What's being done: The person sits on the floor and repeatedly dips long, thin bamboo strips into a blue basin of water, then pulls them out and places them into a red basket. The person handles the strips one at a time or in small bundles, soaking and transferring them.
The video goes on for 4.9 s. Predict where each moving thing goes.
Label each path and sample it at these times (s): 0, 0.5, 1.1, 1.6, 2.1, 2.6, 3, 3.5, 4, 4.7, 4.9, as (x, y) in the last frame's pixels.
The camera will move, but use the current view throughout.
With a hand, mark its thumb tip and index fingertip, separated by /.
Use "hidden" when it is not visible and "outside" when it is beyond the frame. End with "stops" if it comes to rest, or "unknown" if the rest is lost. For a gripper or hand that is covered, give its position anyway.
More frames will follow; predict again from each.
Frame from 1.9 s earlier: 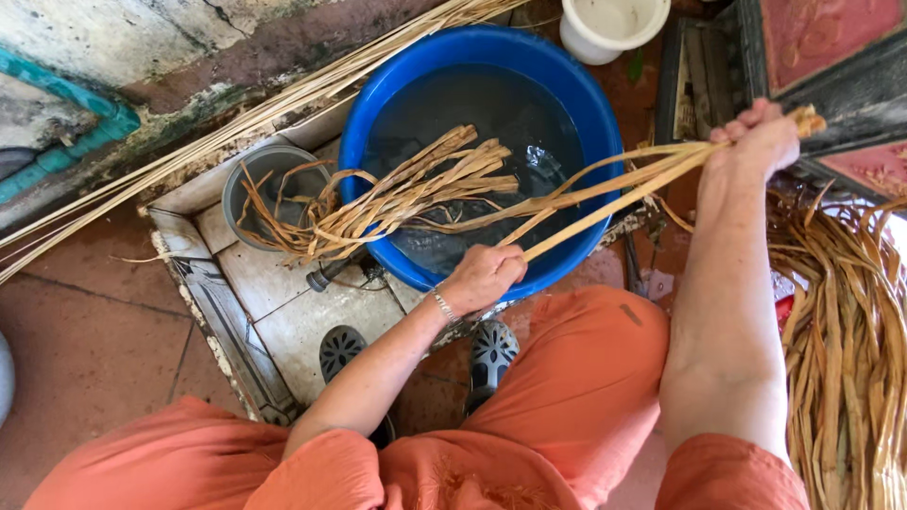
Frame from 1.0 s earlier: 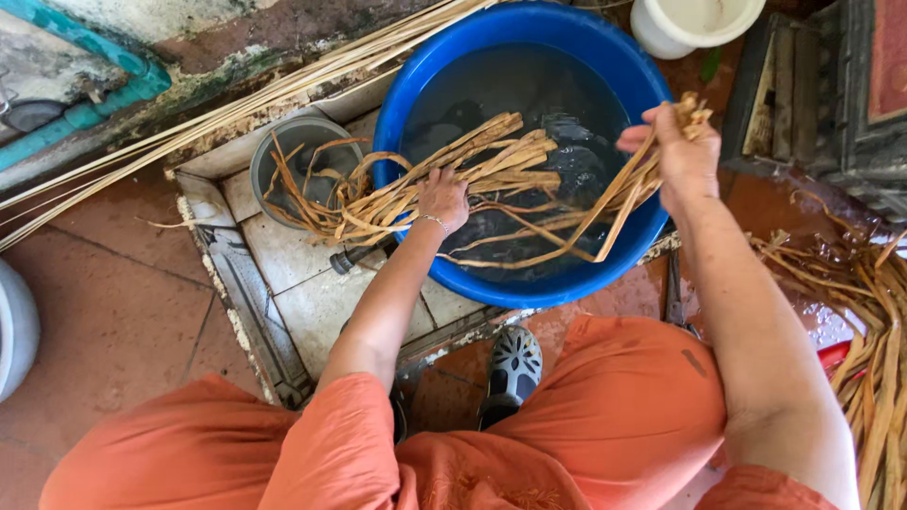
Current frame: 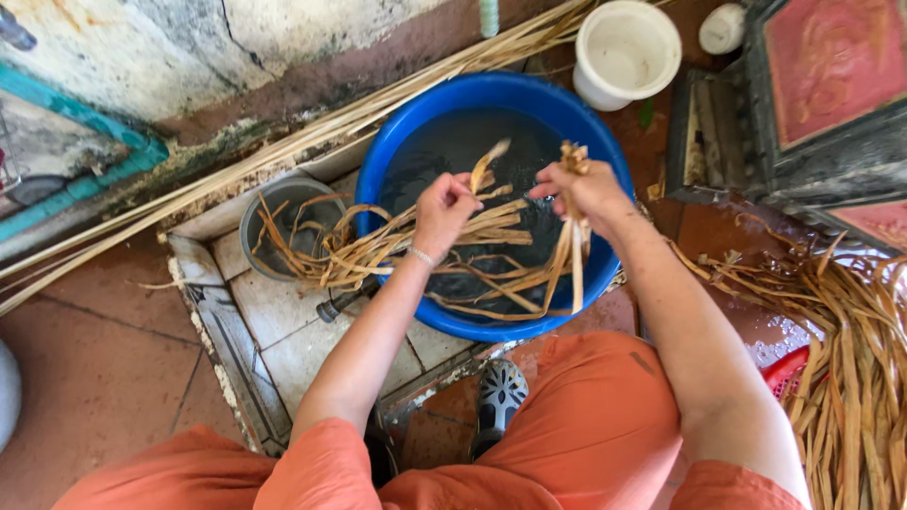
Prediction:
bundle of tan bamboo strips: (571, 241) (567, 224) (560, 225) (555, 238) (602, 210) (611, 221) (636, 239) (637, 259) (629, 241) (574, 249) (551, 237)
left hand: (477, 198)/(470, 198) (520, 259)/(508, 246) (542, 163)/(544, 161) (557, 175)/(564, 203) (573, 233)/(573, 260) (552, 267)/(551, 292) (538, 304)/(537, 315) (489, 338)/(491, 348) (441, 280)/(443, 274) (502, 192)/(510, 198) (528, 159)/(537, 174)
right hand: (551, 167)/(543, 175) (592, 122)/(587, 119) (552, 145)/(541, 131) (602, 112)/(587, 121) (684, 111)/(673, 120) (739, 131)/(726, 132) (782, 174)/(772, 166) (823, 210)/(812, 206) (755, 156)/(743, 165) (547, 161)/(543, 161) (536, 145)/(525, 147)

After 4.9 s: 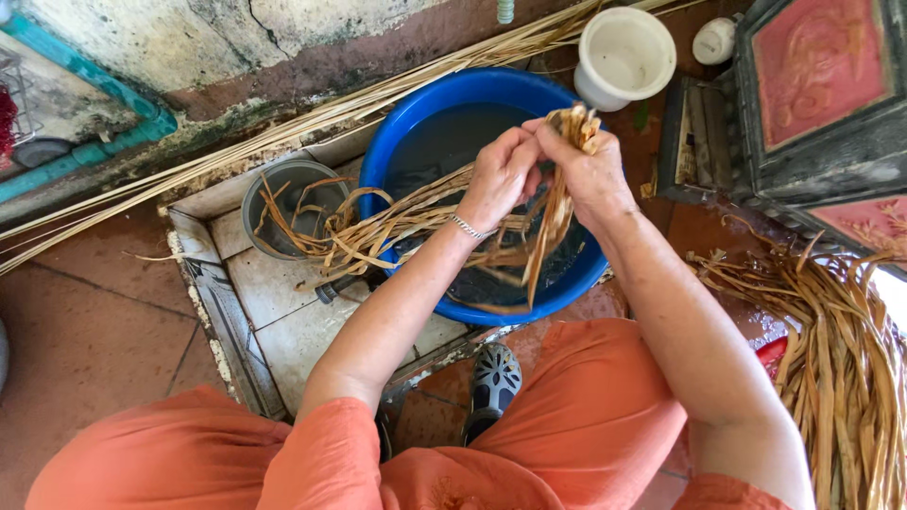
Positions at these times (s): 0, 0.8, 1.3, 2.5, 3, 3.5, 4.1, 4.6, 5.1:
bundle of tan bamboo strips: (553, 220) (549, 215) (546, 229) (609, 221) (595, 227) (578, 234) (564, 245) (558, 221) (541, 228)
left hand: (534, 144)/(542, 160) (527, 154)/(539, 163) (550, 164)/(556, 187) (516, 295)/(515, 314) (453, 271)/(453, 255) (445, 235)/(445, 226) (486, 197)/(492, 186) (520, 229)/(524, 207) (538, 159)/(547, 181)
right hand: (544, 129)/(533, 132) (580, 82)/(562, 107) (591, 96)/(579, 109) (761, 142)/(750, 144) (609, 143)/(606, 148) (582, 148)/(580, 157) (543, 163)/(537, 171) (551, 136)/(552, 131) (553, 120)/(540, 131)

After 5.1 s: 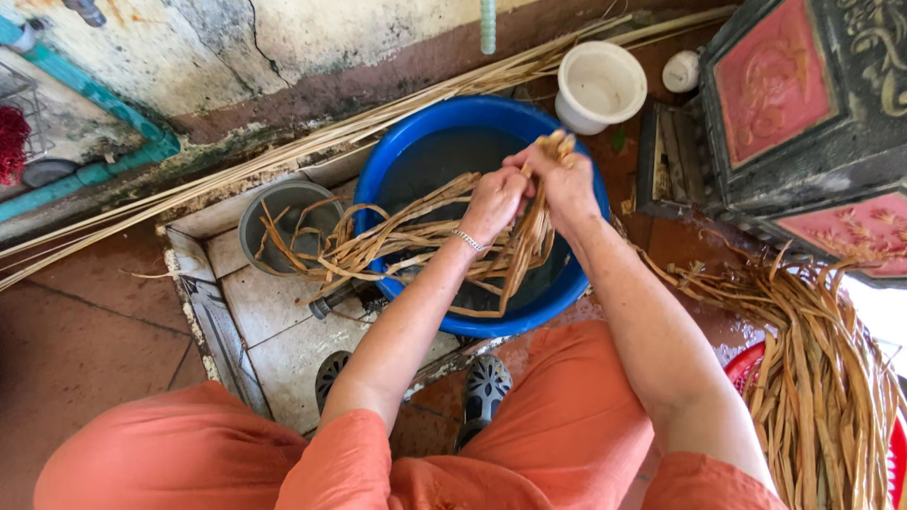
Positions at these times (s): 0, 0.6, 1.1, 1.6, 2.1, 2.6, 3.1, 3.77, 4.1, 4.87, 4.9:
bundle of tan bamboo strips: (527, 241) (573, 206) (607, 225) (617, 238) (558, 228) (560, 251) (545, 238) (588, 194) (604, 215) (621, 229) (619, 229)
left hand: (523, 177)/(531, 197) (534, 248)/(535, 261) (497, 302)/(495, 306) (462, 303)/(465, 308) (453, 280)/(446, 265) (459, 218)/(462, 216) (523, 187)/(531, 189) (577, 202)/(574, 213) (534, 272)/(526, 279) (466, 303)/(464, 301) (461, 304)/(460, 303)
right hand: (534, 141)/(523, 151) (687, 121)/(674, 127) (780, 158)/(768, 158) (794, 166)/(781, 172) (563, 166)/(559, 175) (537, 186)/(535, 190) (529, 168)/(522, 164) (660, 115)/(648, 126) (747, 138)/(724, 142) (798, 167)/(781, 169) (790, 162)/(773, 165)

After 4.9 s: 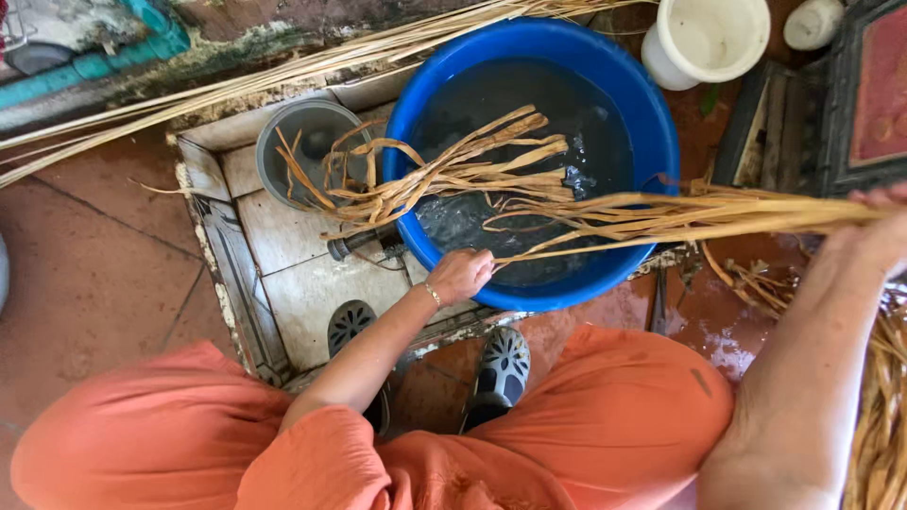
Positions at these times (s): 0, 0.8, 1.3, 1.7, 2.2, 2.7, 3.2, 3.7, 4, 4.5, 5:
bundle of tan bamboo strips: (694, 217) (611, 242) (598, 210) (607, 209) (595, 215) (634, 185) (662, 208) (684, 221) (691, 231) (691, 231) (622, 216)
left hand: (492, 268)/(490, 266) (475, 164)/(472, 156) (536, 210)/(546, 195) (598, 190)/(602, 164) (639, 156)/(636, 174) (618, 207)/(612, 236) (564, 272)/(559, 294) (519, 286)/(515, 308) (500, 288)/(493, 309) (496, 233)/(494, 235) (492, 260)/(520, 219)
right hand: outside (609, 167)/(610, 162) (674, 122)/(661, 117) (663, 142)/(658, 132) (668, 124)/(659, 131) (756, 96)/(747, 100) (831, 143)/(821, 145) (874, 188)/(868, 184) (906, 210)/(898, 205) outside (717, 167)/(721, 173)

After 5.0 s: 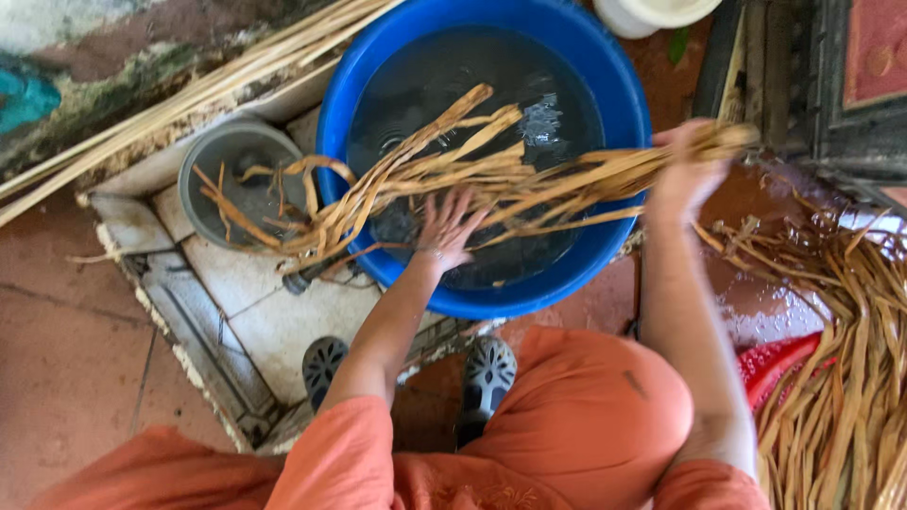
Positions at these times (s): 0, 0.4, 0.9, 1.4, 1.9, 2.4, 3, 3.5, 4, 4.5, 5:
bundle of tan bamboo strips: (595, 177) (504, 230) (503, 235) (635, 203) (703, 272) (704, 378) (806, 498) (783, 463) hidden hidden hidden
small bunch of tan bamboo strips: hidden hidden hidden hidden hidden hidden hidden hidden (411, 192) (456, 227) (495, 255)
left hand: (463, 252)/(485, 204) (424, 237)/(424, 220) (440, 272)/(437, 256) (667, 258)/(674, 203) (508, 256)/(494, 245) (656, 270)/(679, 264) (585, 262)/(601, 246) (464, 220)/(468, 205) (474, 221)/(484, 197) (527, 256)/(533, 251) (599, 262)/(590, 273)
right hand: (685, 120)/(691, 124) (477, 226)/(484, 221) (517, 199)/(524, 191) (807, 158)/(796, 158) outside outside outside outside (656, 333)/(659, 329) (586, 247)/(575, 235) (629, 252)/(602, 245)

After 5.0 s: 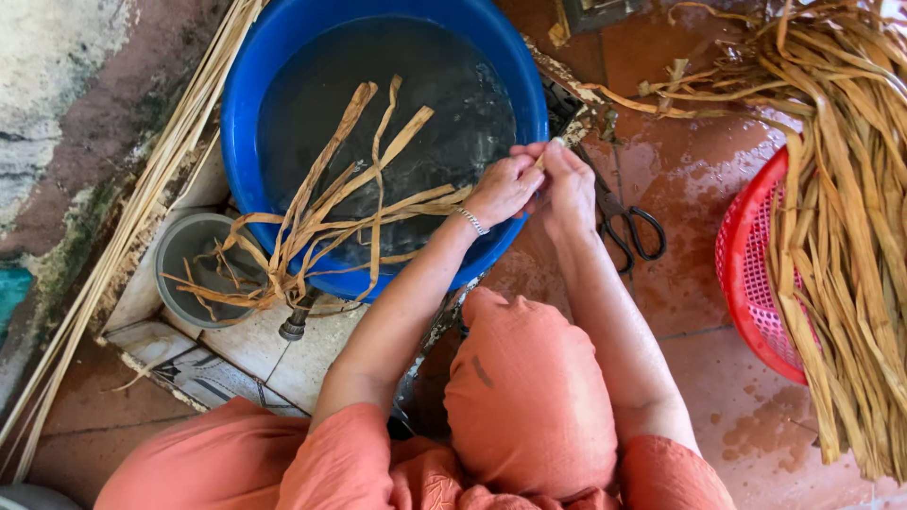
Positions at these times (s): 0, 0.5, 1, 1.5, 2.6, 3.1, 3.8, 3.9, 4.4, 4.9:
small bunch of tan bamboo strips: (432, 213) (534, 212) (574, 192) (603, 195) (480, 251) (474, 214) (556, 210) (563, 204) (572, 185) (576, 190)
left hand: (538, 169)/(537, 184) (530, 214)/(526, 232) (498, 247)/(490, 254) (447, 265)/(444, 277) (516, 207)/(518, 217) (552, 177)/(556, 196) (558, 224)/(543, 233) (548, 230)/(533, 238) (503, 239)/(494, 249) (454, 263)/(447, 273)
right hand: (554, 143)/(525, 151) (620, 119)/(608, 121) (717, 90)/(704, 86) (802, 80)/(800, 91) (542, 180)/(531, 176) (580, 148)/(552, 156) (680, 112)/(669, 112) (695, 109)/(686, 104) (748, 78)/(744, 72) (772, 78)/(776, 82)

